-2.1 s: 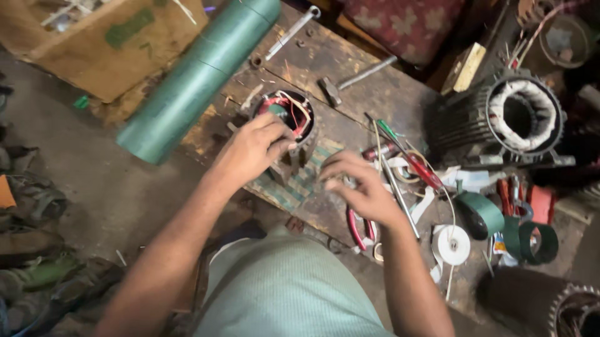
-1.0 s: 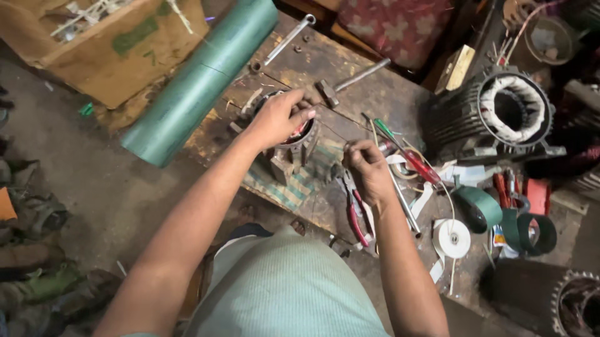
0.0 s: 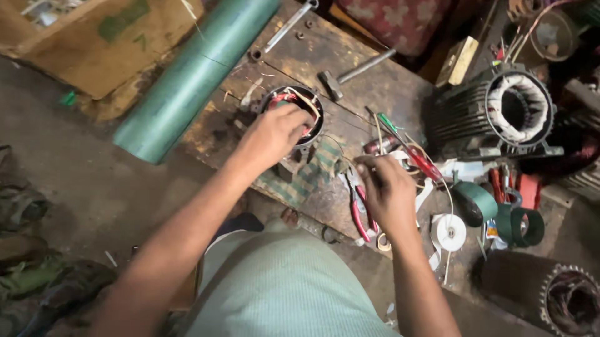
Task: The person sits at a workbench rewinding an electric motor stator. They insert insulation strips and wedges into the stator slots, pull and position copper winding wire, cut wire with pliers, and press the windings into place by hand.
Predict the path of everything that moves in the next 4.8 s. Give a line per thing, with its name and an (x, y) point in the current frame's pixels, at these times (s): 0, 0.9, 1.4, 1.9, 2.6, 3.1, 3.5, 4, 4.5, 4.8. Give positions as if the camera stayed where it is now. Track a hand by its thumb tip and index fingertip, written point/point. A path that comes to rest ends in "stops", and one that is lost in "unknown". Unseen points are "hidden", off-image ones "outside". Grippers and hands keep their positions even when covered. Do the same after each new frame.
thin copper lead wire: (339, 153) hidden hidden (345, 158) (355, 140) hidden hidden hidden hidden hidden
left hand: (304, 130)/(310, 123) (263, 94)/(252, 90) (302, 98)/(315, 91) (299, 105)/(306, 106) (328, 147)/(350, 133) (330, 122)/(345, 103) (326, 96)/(341, 79) (306, 92)/(308, 57) (132, 181)/(130, 172) (101, 235)/(102, 228)
right hand: (359, 168)/(358, 159) (356, 185)/(359, 171) (359, 111)/(351, 94) (353, 164)/(354, 160) (362, 149)/(365, 143) (351, 183)/(343, 178) (400, 213)/(394, 213) (365, 213)/(362, 213) (311, 197)/(309, 197) (208, 165)/(208, 167)

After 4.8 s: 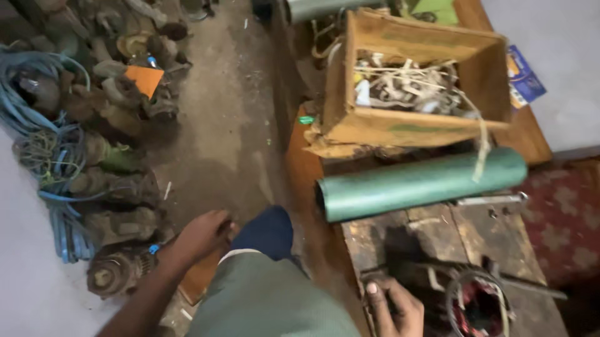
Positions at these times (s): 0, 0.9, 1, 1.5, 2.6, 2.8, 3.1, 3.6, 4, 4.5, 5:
long white insulation sleeve: hidden hidden hidden hidden hidden hidden outside outside outside (201, 20) (271, 151)
left hand: (227, 227)/(230, 221) outside outside outside outside outside outside outside outside (222, 27)/(229, 33) (274, 143)/(284, 152)
right hand: (374, 285)/(369, 283) (277, 42)/(280, 39) (285, 30)/(288, 28) outside outside outside outside outside outside outside (241, 178)/(249, 183)

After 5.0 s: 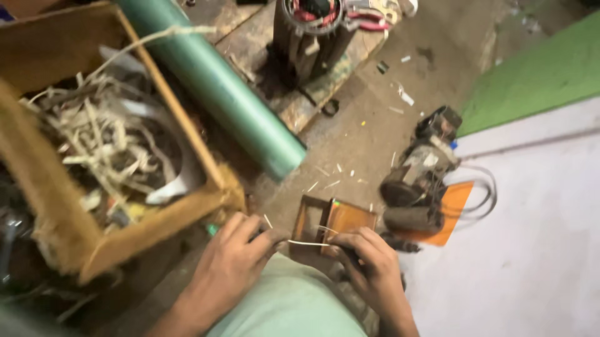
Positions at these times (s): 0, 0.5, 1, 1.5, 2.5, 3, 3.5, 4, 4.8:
brass-handled scissors: (386, 8) (386, 8) (386, 8) (386, 8) (370, 12) (390, 5) (374, 17) outside outside
long white insulation sleeve: (305, 243) (342, 61) outside outside outside outside outside outside outside
short white sleeve piece: hidden hidden hidden hidden hidden hidden hidden (413, 1) outside
left hand: (282, 248)/(283, 232) (309, 120)/(310, 104) (317, 28)/(314, 20) (330, 24)/(323, 10) unknown
right hand: (334, 251)/(334, 241) (381, 109)/(380, 98) outside (379, 18)/(377, 9) (385, 23)/(382, 12) (403, 22)/(405, 30) (381, 27)/(381, 30) outside/(406, 0) outside

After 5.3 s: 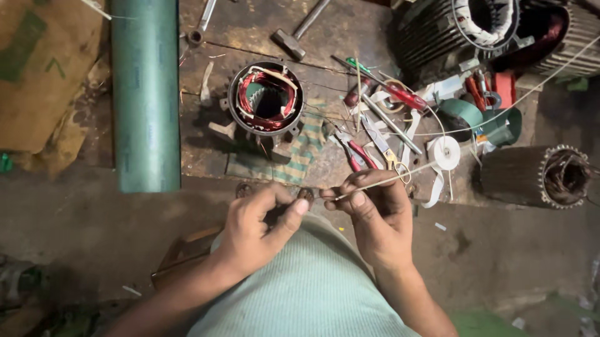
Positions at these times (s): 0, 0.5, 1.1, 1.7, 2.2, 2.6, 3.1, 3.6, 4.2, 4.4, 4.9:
short white sleeve piece: (417, 170) (369, 184) (451, 186) (410, 220) (429, 207) (463, 209) (450, 200) (409, 198) (320, 199) (285, 200) (274, 172)
thin copper lead wire: (291, 187) (308, 204) (310, 206) (305, 214) (322, 219) (332, 210) (324, 198) (314, 183) hidden hidden hidden
left hand: (304, 207)/(290, 209) (301, 214)/(288, 213) (300, 217)/(287, 217) (313, 222)/(301, 204) (325, 223)/(316, 215) (324, 220)/(318, 214) (316, 201)/(311, 188) (292, 175)/(306, 162) (342, 284)/(357, 272) (335, 277)/(350, 280) (279, 186)/(280, 182)
right hand: (355, 196)/(358, 182) (334, 204)/(329, 200) (371, 201)/(366, 187) (329, 217)/(330, 208) (343, 219)/(344, 213) (363, 212)/(362, 206) (347, 202)/(346, 199) (325, 185)/(327, 185) (399, 296)/(401, 286) (401, 302)/(406, 293) (386, 311)/(387, 308)

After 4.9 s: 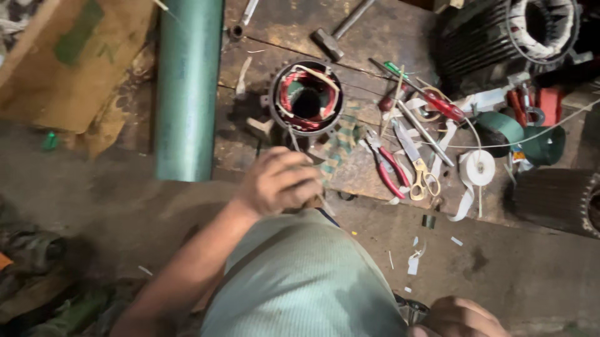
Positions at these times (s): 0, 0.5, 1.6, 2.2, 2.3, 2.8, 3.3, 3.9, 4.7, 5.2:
brass-handled scissors: (416, 164) (416, 164) (416, 164) (416, 164) (416, 164) (416, 164) (417, 184) (418, 192) (451, 170) (451, 170)
long white insulation sleeve: (530, 139) (530, 139) (432, 88) (406, 107) (379, 141) (564, 165) outside outside stops
short white sleeve piece: (309, 173) (237, 133) stops
short white sleeve piece: hidden hidden hidden hidden hidden hidden hidden hidden (469, 221) (571, 182)
thin copper lead wire: hidden hidden hidden hidden hidden (399, 120) (399, 120) (399, 120) (427, 122) (446, 122)
left hand: (313, 188)/(314, 184) (234, 150)/(236, 157) (342, 170)/(330, 166) (372, 186)/(374, 168) (387, 190)/(401, 175) (518, 166)/(503, 158) (557, 100)/(547, 89) (405, 153)/(400, 148) (396, 133)/(415, 106) (430, 120)/(434, 120)
right hand: (410, 326)/(414, 324) (451, 186)/(453, 174) (420, 104)/(421, 92) (421, 143)/(429, 130) (413, 184)/(423, 171) (432, 185)/(433, 181) (410, 198)/(420, 197) (412, 207)/(418, 215) (481, 205)/(466, 204) (522, 199)/(511, 190)

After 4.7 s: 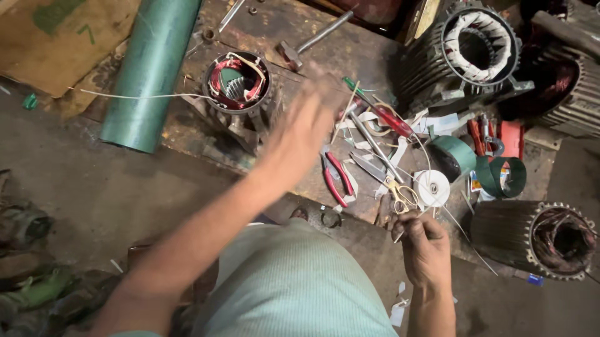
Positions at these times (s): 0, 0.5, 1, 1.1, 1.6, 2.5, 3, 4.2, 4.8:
short white sleeve piece: (401, 235) (483, 191) (576, 268) (586, 251) (572, 248) (492, 201) (436, 127) hidden hidden
thin copper lead wire: (337, 113) (351, 114) (434, 177) (439, 180) (440, 182) (398, 153) (372, 116) (250, 102) (199, 88)
left hand: (315, 126)/(331, 101) (337, 111)/(340, 111) (404, 179)/(425, 167) (402, 181)/(427, 168) (397, 182)/(427, 168) (371, 143)/(384, 137) (355, 113)/(360, 106) (360, 70)/(376, 56) (281, 61)/(278, 50)
right hand: (413, 219)/(401, 217) (436, 205)/(429, 197) (475, 207)/(482, 202) (485, 211)/(493, 206) (491, 210)/(497, 206) (416, 164)/(418, 164) (384, 121)/(387, 126) (448, 49)/(429, 74) (470, 31)/(446, 38)

